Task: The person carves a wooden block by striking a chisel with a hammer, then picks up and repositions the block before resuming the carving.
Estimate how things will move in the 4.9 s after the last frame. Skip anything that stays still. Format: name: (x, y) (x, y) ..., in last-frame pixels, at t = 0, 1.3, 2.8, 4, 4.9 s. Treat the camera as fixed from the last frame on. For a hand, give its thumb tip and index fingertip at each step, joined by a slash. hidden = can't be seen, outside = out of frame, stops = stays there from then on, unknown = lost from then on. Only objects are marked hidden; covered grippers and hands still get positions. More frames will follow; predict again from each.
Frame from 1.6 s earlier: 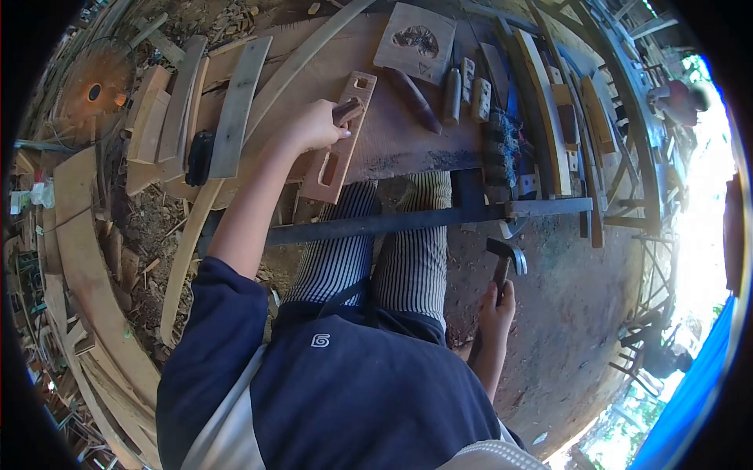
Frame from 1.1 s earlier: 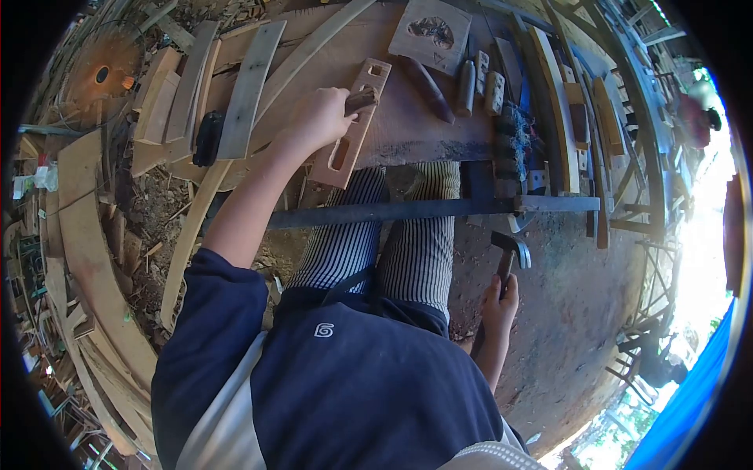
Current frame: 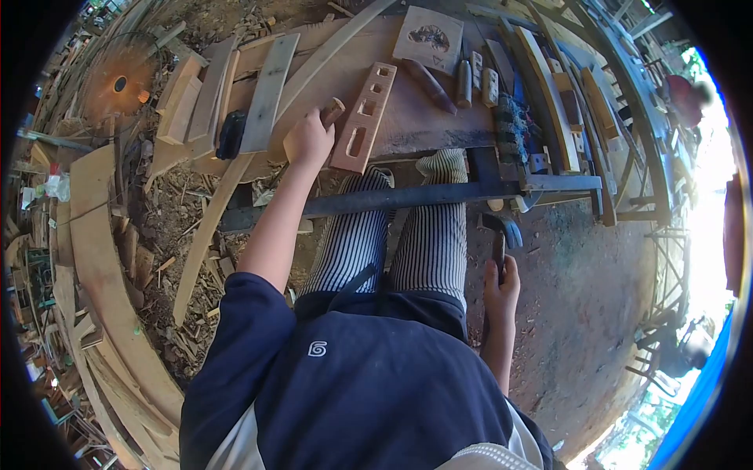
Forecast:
wooden-handled chisel: (326, 117) (311, 107) (314, 107) (446, 124) (434, 111)
claw hammer: (498, 264) (489, 272) (508, 268) (521, 243) (519, 235)
left hand: (328, 123)/(318, 114) (320, 117)/(314, 131) (325, 112)/(312, 117) (470, 138)/(477, 117) (461, 123)/(460, 94)
right hand: (491, 261)/(493, 259) (481, 272)/(485, 270) (503, 269)/(505, 267) (517, 234)/(519, 233) (513, 226)/(517, 225)

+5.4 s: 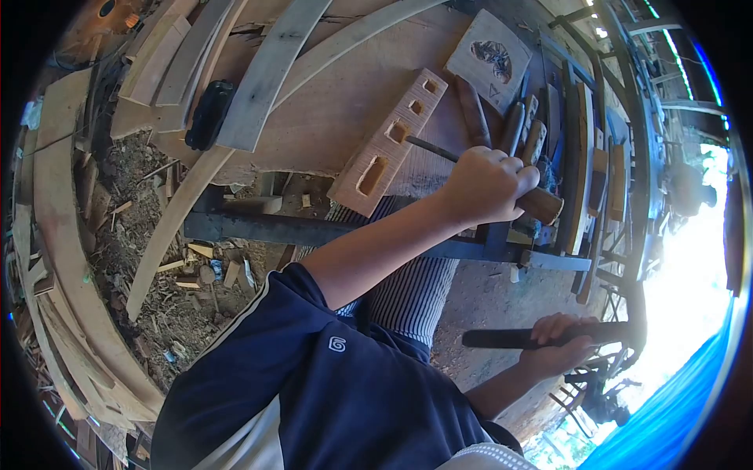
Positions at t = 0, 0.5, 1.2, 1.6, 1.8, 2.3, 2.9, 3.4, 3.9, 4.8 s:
wooden-handled chisel: (488, 181) (490, 168) (496, 162) (498, 164) (497, 164) (495, 164) (495, 161) (489, 154) (498, 176) (494, 161)
claw hammer: (559, 336) (563, 326) (556, 323) (557, 321) (558, 322) (559, 314) (578, 325) (568, 311) (551, 322) (559, 318)
left hand: (515, 205)/(524, 181) (515, 183)/(518, 164) (522, 181)/(530, 156) (528, 182)/(533, 158) (527, 186)/(533, 160) (524, 185)/(529, 159) (527, 180)/(529, 155) (524, 174)/(525, 150) (525, 204)/(536, 170) (524, 181)/(525, 152)
right hand: (591, 338)/(581, 314) (610, 323)/(594, 300) (600, 312)/(589, 292) (599, 308)/(583, 291) (601, 310)/(583, 293) (591, 303)/(577, 283) (628, 331)/(610, 302) (622, 318)/(608, 283) (598, 316)/(587, 293) (610, 310)/(594, 288)

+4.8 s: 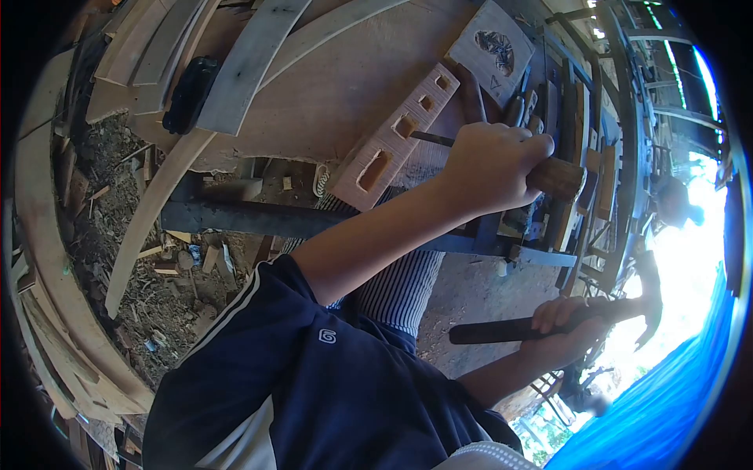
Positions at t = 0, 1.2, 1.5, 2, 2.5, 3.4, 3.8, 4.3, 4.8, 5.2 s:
wooden-handled chisel: (502, 161) (361, 182) (353, 193) (401, 247) (311, 192) (319, 253) (497, 279) (385, 199) (310, 204) (300, 197)
claw hammer: (557, 323) (545, 373) (530, 386) (514, 407) (519, 404) (501, 355) (503, 352) (483, 320) (442, 295) (432, 294)
wooden block with four mortise holes: (395, 136) (395, 136) (400, 133) (452, 172) (395, 147) stops
left hand: (530, 184)/(538, 156) (387, 208)/(342, 162) (373, 216)/(334, 174) (382, 241)/(429, 231) (356, 212)/(319, 197) (349, 252)/(329, 245) (509, 304)/(535, 293) (397, 218)/(378, 189) (338, 221)/(312, 186) (326, 215)/(308, 194)
right hand: (606, 319)/(591, 296) (577, 367)/(569, 351) (563, 380)/(555, 365) (547, 403)/(541, 392) (544, 401)/(537, 392) (517, 343)/(507, 341) (527, 342)/(516, 336) (499, 301)/(491, 303) (451, 268)/(443, 276) (437, 268)/(432, 276)

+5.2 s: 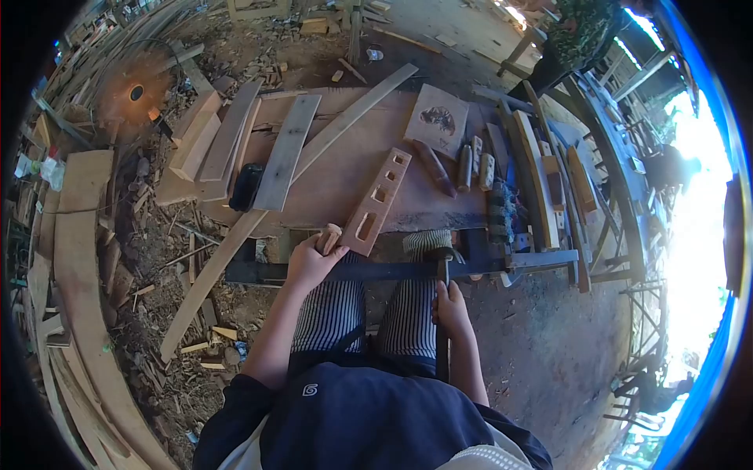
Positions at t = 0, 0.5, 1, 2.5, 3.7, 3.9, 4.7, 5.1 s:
wooden-handled chisel: (327, 241) (329, 238) (307, 236) (431, 211) (427, 188) (427, 183) (424, 179) (428, 186)
claw hammer: (442, 305) (442, 306) (442, 307) (497, 291) (508, 283) (516, 270) (500, 242) (505, 259)
wooden block with four mortise holes: (378, 201) (377, 202) (364, 209) (349, 206) stops
left hand: (345, 248)/(332, 241) (349, 243)/(329, 247) (324, 240)/(318, 253) (460, 224)/(455, 212) (456, 190)/(448, 178) (454, 185)/(446, 175) (451, 178)/(442, 173) (457, 187)/(447, 182)
right hand: (439, 283)/(439, 291) (439, 284)/(439, 290) (439, 284)/(438, 290) (507, 269)/(499, 271) (521, 263)/(512, 263) (533, 253)/(523, 248) (502, 219)/(497, 221) (506, 234)/(500, 239)

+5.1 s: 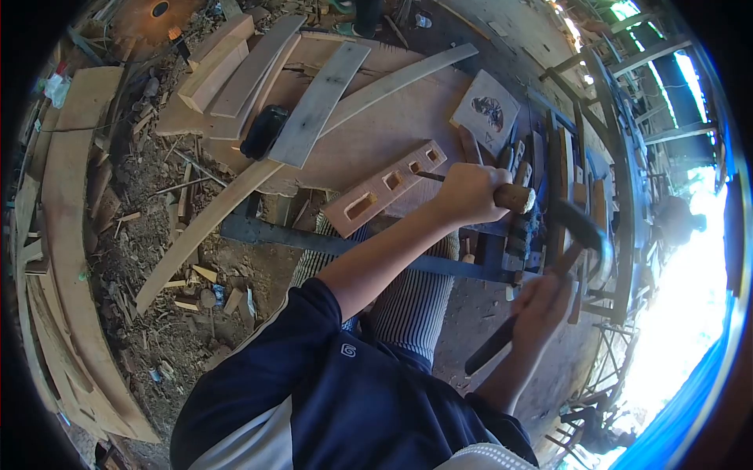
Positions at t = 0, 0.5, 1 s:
claw hammer: (539, 294) (539, 305) (545, 324)
left hand: (509, 200)/(501, 192) (499, 214)/(500, 199) (489, 217)/(489, 207)
right hand: (549, 272)/(538, 271) (556, 283)/(546, 286) (578, 302)/(566, 294)

